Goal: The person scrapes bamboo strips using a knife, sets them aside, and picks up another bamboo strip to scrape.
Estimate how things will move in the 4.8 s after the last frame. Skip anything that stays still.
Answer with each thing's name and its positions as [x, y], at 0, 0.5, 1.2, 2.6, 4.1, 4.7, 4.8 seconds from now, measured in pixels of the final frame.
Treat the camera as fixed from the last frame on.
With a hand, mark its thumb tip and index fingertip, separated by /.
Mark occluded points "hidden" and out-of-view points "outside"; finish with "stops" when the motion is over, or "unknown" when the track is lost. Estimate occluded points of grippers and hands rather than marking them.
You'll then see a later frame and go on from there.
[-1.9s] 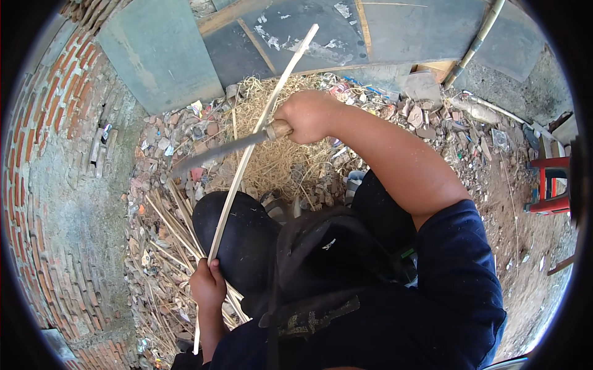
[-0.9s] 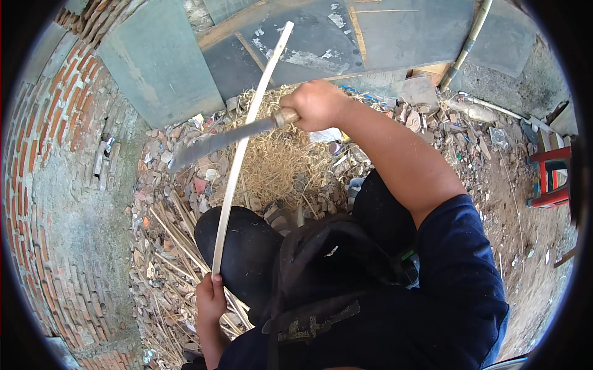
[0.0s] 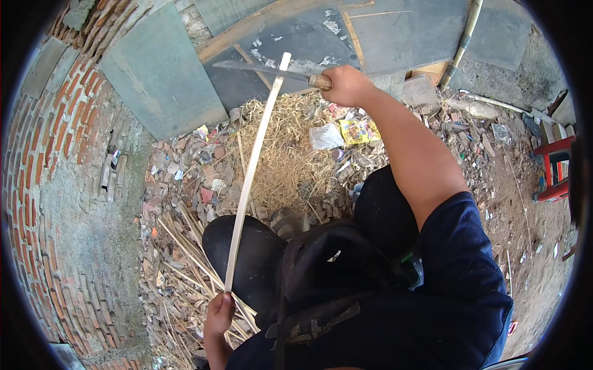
long knife with wooden handle: [276, 71] [264, 101] [271, 102] [252, 124] [250, 128] [247, 163] [254, 148]
left hand: [226, 293]/[231, 307] [235, 288]/[226, 295] [232, 285]/[227, 293] [232, 286]/[225, 292] [227, 284]/[222, 290] stops
right hand: [326, 92]/[326, 86] [318, 109]/[313, 102] [320, 113]/[317, 107] [312, 118]/[308, 113] [314, 116]/[311, 111] [306, 125]/[298, 125] [311, 114]/[305, 111]

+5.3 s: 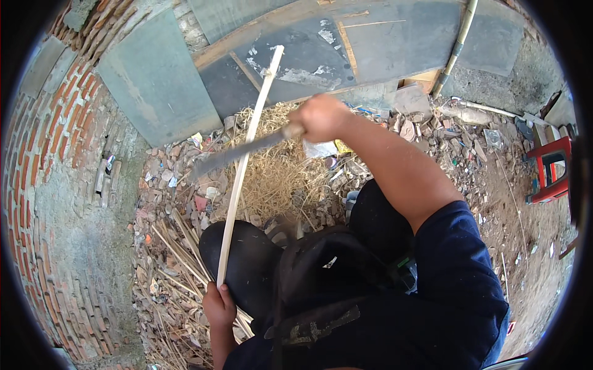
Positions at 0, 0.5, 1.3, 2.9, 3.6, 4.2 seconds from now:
long knife with wooden handle: [248, 147] [274, 78] [261, 117] [272, 86] [273, 88] [281, 91]
long pale bamboo strip: [234, 199] [236, 203] [235, 213] [192, 250] [227, 229] [219, 258]
left hand: [223, 283]/[221, 292] [218, 286]/[216, 293] [220, 302]/[216, 309] outside/[144, 332] [304, 298]/[294, 260] [290, 328]/[278, 279]
right hand: [304, 130]/[299, 126] [326, 104]/[324, 97] [311, 125]/[310, 121] [319, 107]/[323, 99] [320, 109]/[321, 99] [327, 113]/[328, 103]

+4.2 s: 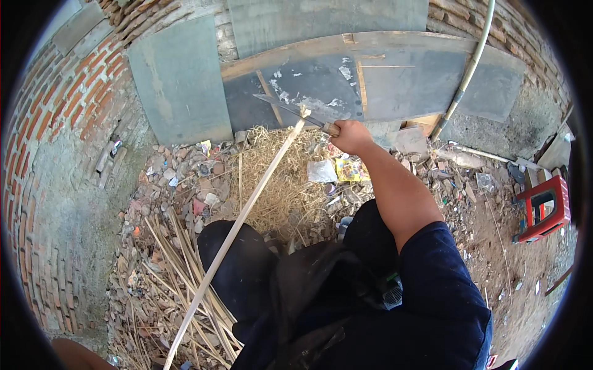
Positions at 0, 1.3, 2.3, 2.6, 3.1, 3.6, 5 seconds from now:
long knife with wooden handle: [298, 112] [287, 104] [327, 84] [323, 82] [247, 180] [243, 192] [245, 178]
long pale bamboo strip: [233, 233] [240, 214] [228, 209] [232, 205] [240, 200] [248, 202] [242, 208]
left hand: [289, 308]/[281, 263] [132, 330]/[84, 287] [211, 290]/[205, 295] [207, 287]/[205, 294] [214, 276]/[213, 285] stops
right hand: [335, 138]/[337, 129] [327, 134]/[328, 125] [347, 122]/[350, 117] [343, 122]/[347, 116] [303, 170]/[297, 164] [295, 176]/[294, 175] [300, 172]/[296, 170]

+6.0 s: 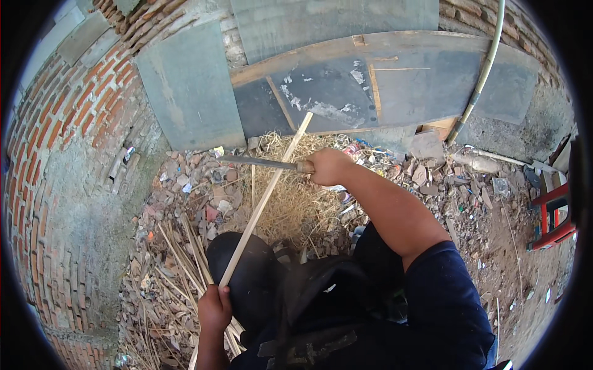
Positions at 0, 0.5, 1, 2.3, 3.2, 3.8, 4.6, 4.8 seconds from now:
long knife with wooden handle: [268, 163] [282, 138] [288, 120] [265, 148] [266, 154] [245, 179] [255, 165] [255, 160]
left hand: [224, 288]/[219, 296] [222, 288]/[217, 296] [220, 289]/[216, 297] [220, 300]/[218, 309] stops
right hand: [313, 177]/[310, 173] [325, 163]/[322, 159] [329, 152]/[330, 145] [311, 177]/[310, 174] [310, 180]/[307, 177] [299, 188]/[298, 183] [310, 181]/[307, 177] [308, 174]/[305, 170]

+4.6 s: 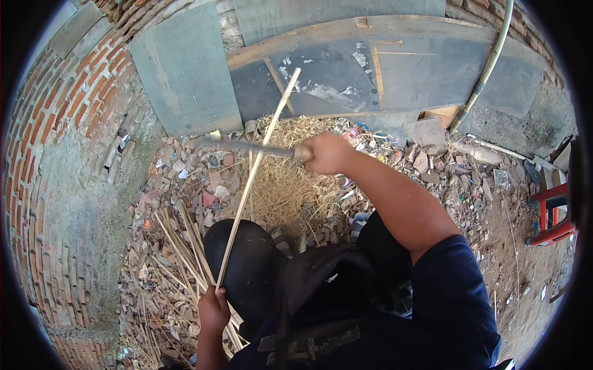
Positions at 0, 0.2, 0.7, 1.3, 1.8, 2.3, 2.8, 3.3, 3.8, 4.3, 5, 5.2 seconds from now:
long knife with wooden handle: [255, 148] [255, 143] [255, 150] [273, 125] [276, 138] [259, 138] [242, 184] [234, 204] [238, 199] [238, 192] [244, 172] [246, 160]
long pale bamboo strip: [241, 207] [240, 210] [240, 210] [247, 213] [253, 211] [250, 211] [241, 212] [240, 213] [248, 211] [244, 212] stops
right hand: [312, 164]/[309, 160] [310, 158]/[307, 153] [311, 165]/[309, 160] [315, 153]/[320, 139] [328, 144]/[330, 135] [311, 152]/[312, 148] [300, 179]/[298, 173] [292, 188]/[289, 185] [296, 183]/[295, 179] [294, 181]/[294, 178] [303, 171]/[302, 168] [301, 170]/[301, 165]

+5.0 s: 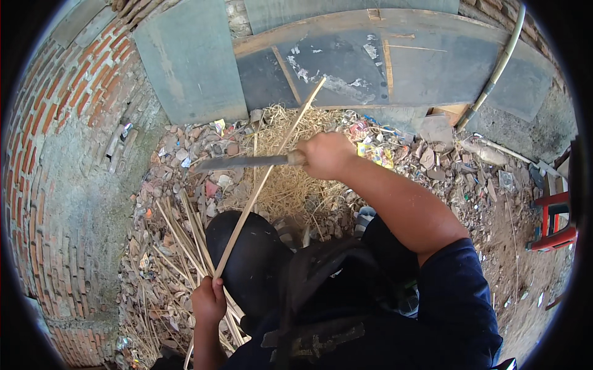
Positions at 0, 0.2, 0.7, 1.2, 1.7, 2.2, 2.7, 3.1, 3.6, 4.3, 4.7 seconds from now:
long knife with wooden handle: [251, 161] [254, 149] [255, 149] [252, 151] [254, 149] [248, 160] [249, 173] [256, 145] [244, 167] [261, 139] [252, 150]
right hand: [313, 163]/[312, 159] [311, 162]/[311, 157] [313, 157]/[312, 151] [313, 158]/[313, 154] [312, 155]/[313, 151] [305, 160]/[307, 158] [308, 167]/[310, 163] [317, 150]/[317, 149] [304, 166]/[304, 162] [319, 152]/[318, 149] [310, 162]/[311, 156]

